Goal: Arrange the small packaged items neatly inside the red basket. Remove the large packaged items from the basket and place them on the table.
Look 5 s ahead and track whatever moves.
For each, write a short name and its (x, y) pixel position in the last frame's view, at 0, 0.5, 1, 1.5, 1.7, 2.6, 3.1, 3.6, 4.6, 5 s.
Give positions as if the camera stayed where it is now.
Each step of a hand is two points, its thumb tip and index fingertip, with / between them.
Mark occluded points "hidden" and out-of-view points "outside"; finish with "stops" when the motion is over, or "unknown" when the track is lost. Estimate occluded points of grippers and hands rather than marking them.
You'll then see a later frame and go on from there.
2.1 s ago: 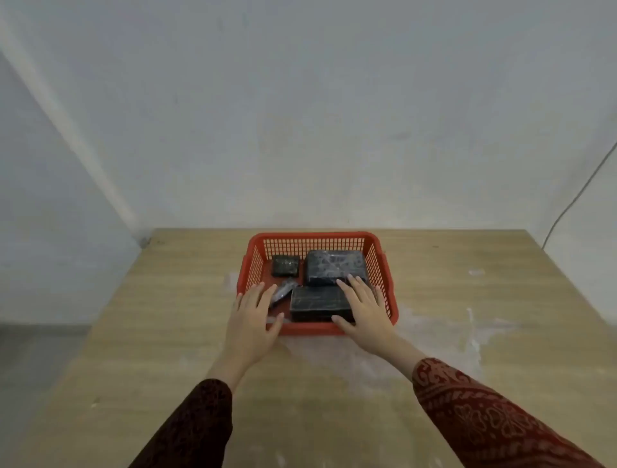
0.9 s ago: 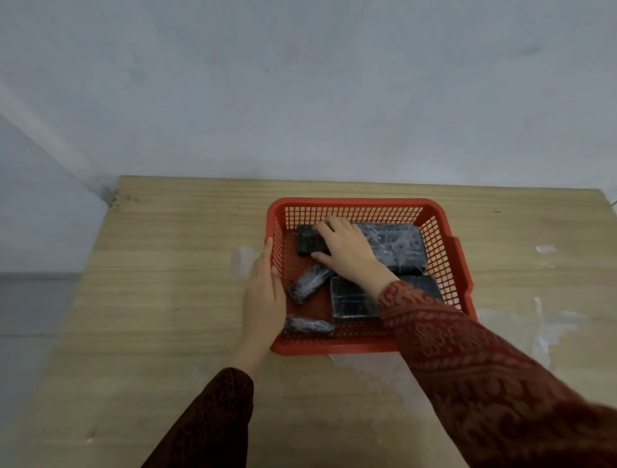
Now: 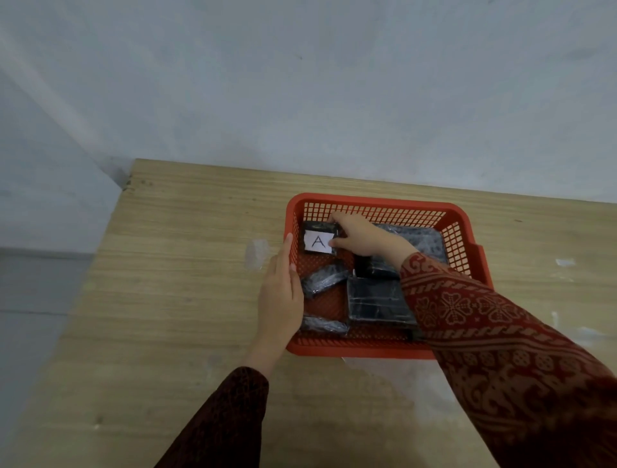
long thin wrapped package: hidden hidden hidden hidden hidden hidden (423, 334) (423, 334) (395, 308) (349, 297)
large flat black package: (393, 301) (393, 301) (393, 301) (393, 301) (393, 301) (405, 300) (443, 407) (436, 435) (430, 434) (430, 434)
left hand: (293, 265)/(289, 232) (292, 265)/(287, 233) (292, 264)/(289, 233) (292, 264)/(288, 233) (292, 264)/(288, 233) (311, 304)/(307, 273) (340, 357)/(337, 338) (338, 356)/(338, 341) (301, 299)/(288, 264) (295, 299)/(285, 263)
right hand: (331, 244)/(328, 226) (322, 250)/(326, 232) (334, 292)/(325, 261) (327, 265)/(330, 259) (323, 266)/(330, 254) (392, 322)/(371, 282) (430, 440)/(414, 405) outside/(403, 428) (391, 319)/(388, 300) (343, 299)/(336, 293)

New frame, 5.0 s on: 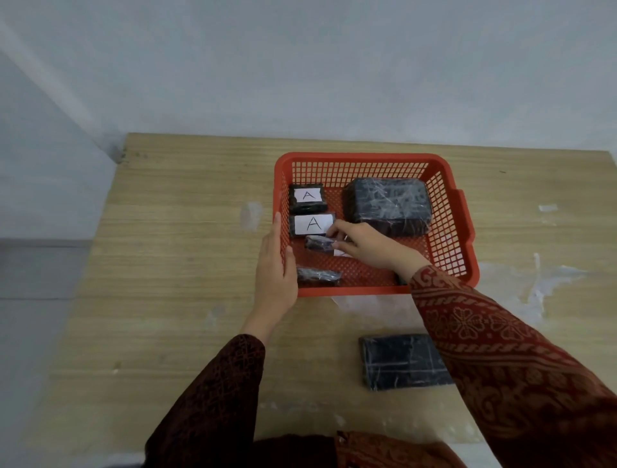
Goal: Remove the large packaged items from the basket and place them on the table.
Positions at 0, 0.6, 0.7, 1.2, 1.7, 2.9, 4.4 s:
short narrow wrapped package: (318, 276) (315, 273) (316, 270) (318, 263) (317, 256) (314, 243) (314, 243)
long thin wrapped package: (339, 247) (338, 280) stops
tiny black package: (401, 279) (401, 279) (401, 279) hidden hidden (403, 273) (331, 252)
right hand: (333, 247)/(327, 243) (325, 276)/(323, 270) (325, 275)/(326, 267) (327, 266)/(324, 262) (334, 258)/(325, 246) (392, 284)/(402, 257) (335, 243)/(335, 231)

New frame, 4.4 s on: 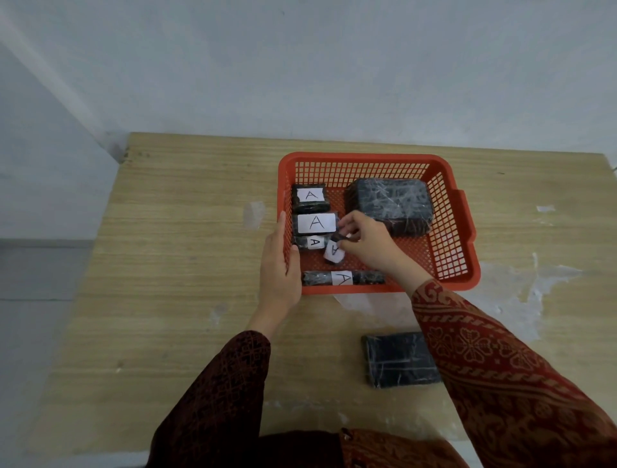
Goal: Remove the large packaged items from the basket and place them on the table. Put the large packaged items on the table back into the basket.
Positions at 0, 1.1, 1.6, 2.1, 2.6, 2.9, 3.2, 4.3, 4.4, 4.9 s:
long thin wrapped package: (342, 278) (340, 278) (356, 279) stops
tiny black package: (335, 251) (318, 260) stops
large thick black package: (389, 206) (389, 206) (389, 206) (401, 202) (399, 213) (395, 203) stops
large flat black package: (417, 359) (417, 359) (417, 359) (417, 359) (417, 359) (417, 359) (417, 359) (430, 348) (442, 337) (429, 251)
left hand: (294, 244)/(282, 212) (292, 245)/(281, 212) (319, 240)/(319, 215) (366, 211)/(355, 196) (379, 213)/(352, 189) (397, 230)/(378, 189) (391, 222)/(374, 188) (392, 367)/(408, 342) (406, 352)/(416, 333) (403, 252)/(383, 234)
right hand: (339, 242)/(339, 230) (352, 263)/(366, 251) (393, 243)/(400, 233) (420, 236)/(445, 187) (422, 215)/(435, 190) (404, 216)/(412, 189) (410, 233)/(408, 212) (476, 358)/(463, 343) (496, 339)/(483, 329) (483, 257)/(495, 232)

